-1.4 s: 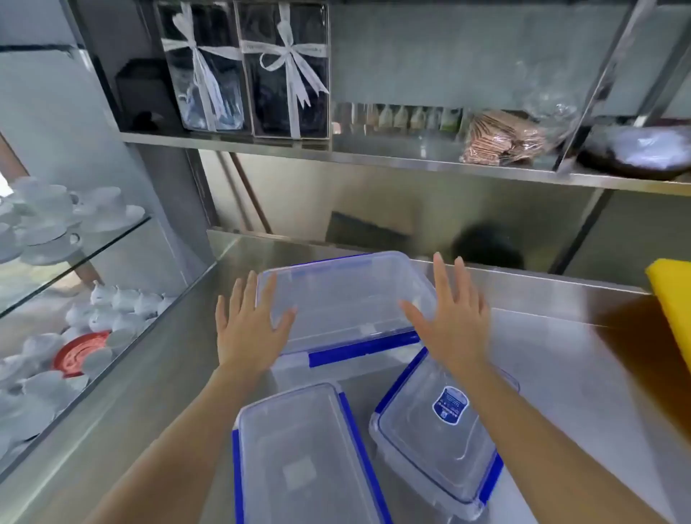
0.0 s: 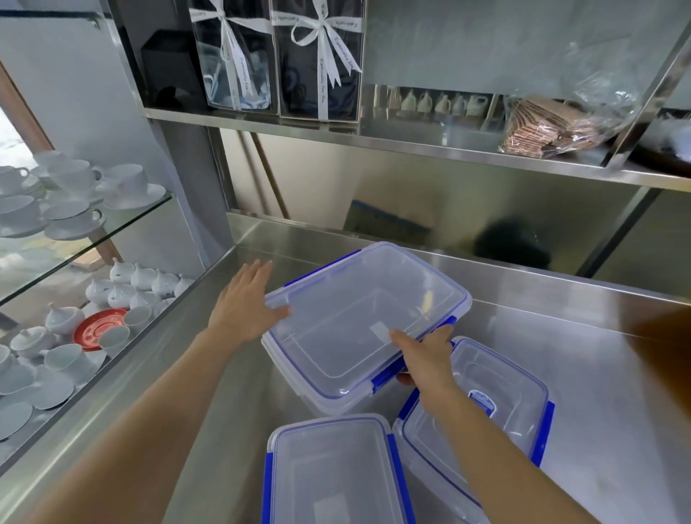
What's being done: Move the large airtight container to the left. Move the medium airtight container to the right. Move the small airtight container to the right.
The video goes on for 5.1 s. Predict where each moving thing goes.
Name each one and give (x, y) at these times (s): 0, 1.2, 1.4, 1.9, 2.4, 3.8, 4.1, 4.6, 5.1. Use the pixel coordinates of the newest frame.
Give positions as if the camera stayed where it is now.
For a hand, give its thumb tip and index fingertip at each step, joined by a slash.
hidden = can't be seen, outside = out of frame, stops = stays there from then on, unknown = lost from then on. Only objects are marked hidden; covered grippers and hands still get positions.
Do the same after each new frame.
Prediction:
large clear container with blue clips: (365, 321) (301, 297) (291, 296) stops
clear container with blue clips and a blue lid label: (478, 421) (478, 421) (478, 421) (476, 426) (461, 364) stops
small clear container with blue clips and a plain lid: (335, 484) (335, 484) (335, 484) (335, 484) (335, 484) outside outside outside (612, 419)
left hand: (290, 304)/(266, 266) (250, 309)/(220, 298) (291, 296)/(289, 288) (452, 436)/(422, 384) (451, 379)/(415, 336) outside/(318, 469) outside/(447, 500) outside/(599, 498) (631, 500)/(572, 410)
right hand: (392, 329)/(431, 320) (320, 320)/(349, 281) (364, 325)/(378, 309) (499, 417)/(529, 419) (479, 348)/(495, 350) outside/(435, 504) outside outside (640, 397)/(649, 405)

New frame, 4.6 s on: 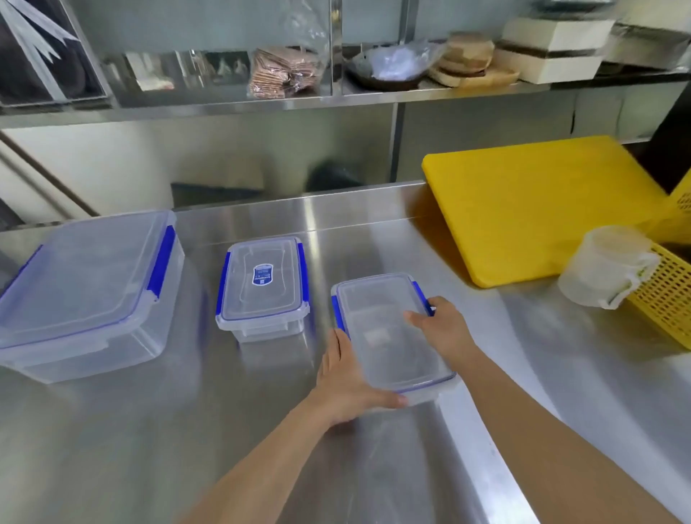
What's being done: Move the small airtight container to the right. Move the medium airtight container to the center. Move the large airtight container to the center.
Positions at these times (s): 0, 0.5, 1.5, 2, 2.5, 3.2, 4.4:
large clear container with blue clips: (86, 292) (86, 292) (86, 292) (86, 292) (86, 292) (86, 292) (119, 284)
clear container with blue clips and a blue lid label: (263, 285) (263, 285) (263, 285) (263, 285) (268, 261) (268, 240) (240, 245)
small clear container with blue clips and a plain lid: (389, 335) (369, 282) (376, 232) stops
left hand: (415, 402)/(358, 324) (379, 317)/(346, 280) (384, 263)/(351, 234) (276, 253)/(266, 246) (267, 278)/(239, 261) (275, 260)/(244, 238) (58, 313)/(18, 311)
right hand: (405, 309)/(418, 306) (384, 253)/(396, 257) (383, 256)/(395, 229) (313, 282)/(325, 254) (280, 289)/(288, 257) (282, 270)/(290, 243) (126, 329)/(143, 299)

